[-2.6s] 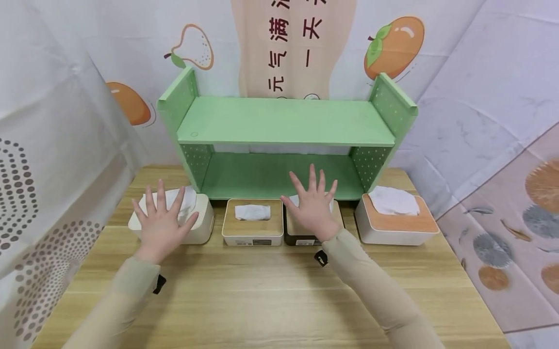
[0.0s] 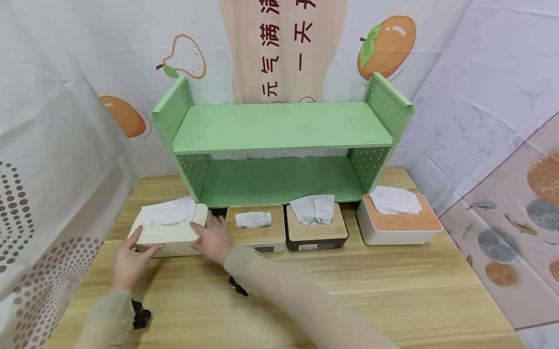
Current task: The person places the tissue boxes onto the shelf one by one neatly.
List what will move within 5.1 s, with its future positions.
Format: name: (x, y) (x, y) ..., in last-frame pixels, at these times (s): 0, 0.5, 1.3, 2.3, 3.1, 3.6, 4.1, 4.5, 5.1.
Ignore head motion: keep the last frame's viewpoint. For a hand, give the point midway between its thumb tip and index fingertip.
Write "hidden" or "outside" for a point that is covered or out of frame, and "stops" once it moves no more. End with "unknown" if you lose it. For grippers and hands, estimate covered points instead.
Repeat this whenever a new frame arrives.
cream tissue box: (169, 229) (164, 228) (168, 209) (184, 187) (214, 156) (224, 136) (226, 124) (226, 117) (226, 110)
left hand: (145, 237) (139, 237) (145, 222) (151, 206) (175, 169) (187, 145) (190, 124) (192, 112) (193, 101)
right hand: (186, 235) (182, 236) (187, 221) (208, 201) (241, 167) (249, 145) (249, 125) (249, 113) (246, 103)

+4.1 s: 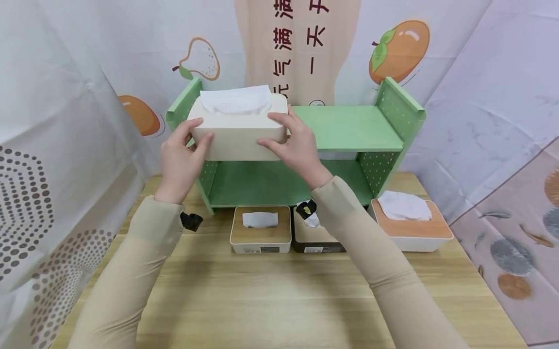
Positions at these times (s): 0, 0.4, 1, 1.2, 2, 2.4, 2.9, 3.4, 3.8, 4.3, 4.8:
cream tissue box: (238, 125) (238, 118) (239, 112) (239, 111) stops
left hand: (204, 124) (206, 113) (207, 103) (207, 102) (207, 99) (206, 97) (205, 86) (219, 138) (227, 167) (238, 194) (237, 210)
right hand: (260, 127) (260, 114) (258, 105) (258, 103) (257, 98) (261, 95) (263, 96) (265, 138) (262, 170) (268, 200) (275, 220)

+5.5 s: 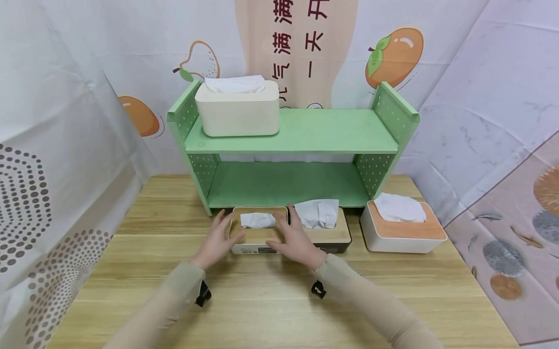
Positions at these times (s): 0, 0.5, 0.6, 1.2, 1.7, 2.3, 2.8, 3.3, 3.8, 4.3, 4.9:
white tissue box with bamboo lid: (259, 230) (258, 230) (258, 230) (257, 230) (249, 231) (249, 231) (249, 231) (250, 231) (247, 227) (249, 213) (266, 186)
left hand: (237, 223) (240, 231) (240, 232) (236, 234) (228, 234) (228, 235) (229, 237) (230, 237) (226, 233) (226, 224) (239, 203)
right hand: (268, 229) (262, 234) (262, 235) (260, 240) (254, 242) (255, 240) (257, 238) (258, 238) (256, 235) (261, 223) (283, 204)

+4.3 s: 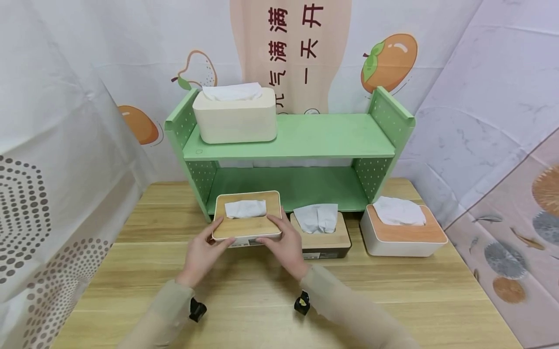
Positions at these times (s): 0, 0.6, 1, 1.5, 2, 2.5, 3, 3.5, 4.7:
white tissue box with bamboo lid: (247, 218) (263, 191) (287, 167) (313, 153) (317, 144) (320, 136) (321, 130) (321, 125) (320, 117)
left hand: (225, 230) (236, 209) (256, 186) (283, 166) (289, 156) (296, 141) (299, 131) (300, 124) (296, 116)
right hand: (259, 229) (281, 209) (308, 185) (331, 169) (335, 158) (339, 140) (341, 130) (342, 124) (343, 115)

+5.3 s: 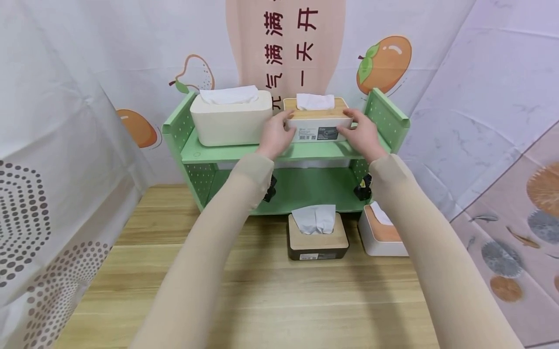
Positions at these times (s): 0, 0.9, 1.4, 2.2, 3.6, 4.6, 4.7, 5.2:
left hand: (293, 116) (294, 132) (294, 163) (290, 208) (299, 236) stops
right hand: (341, 115) (341, 134) (337, 164) (329, 213) (330, 234) stops

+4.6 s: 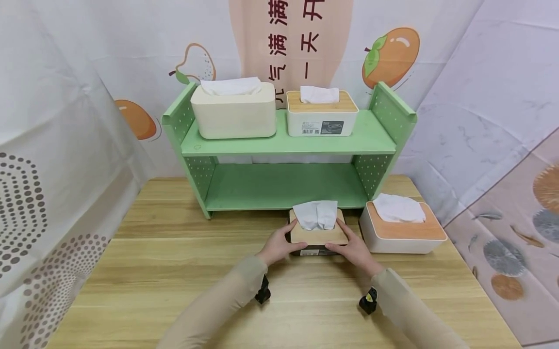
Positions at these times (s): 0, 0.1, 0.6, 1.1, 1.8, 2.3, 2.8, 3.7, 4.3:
dark tissue box with wooden lid: (318, 232) (318, 232) (316, 231) (316, 230) (312, 221) (291, 213) (265, 210) (249, 203) (248, 197)
left hand: (301, 233) (301, 233) (298, 232) (298, 231) (292, 224) (269, 218) (243, 216) (225, 211) (226, 204)

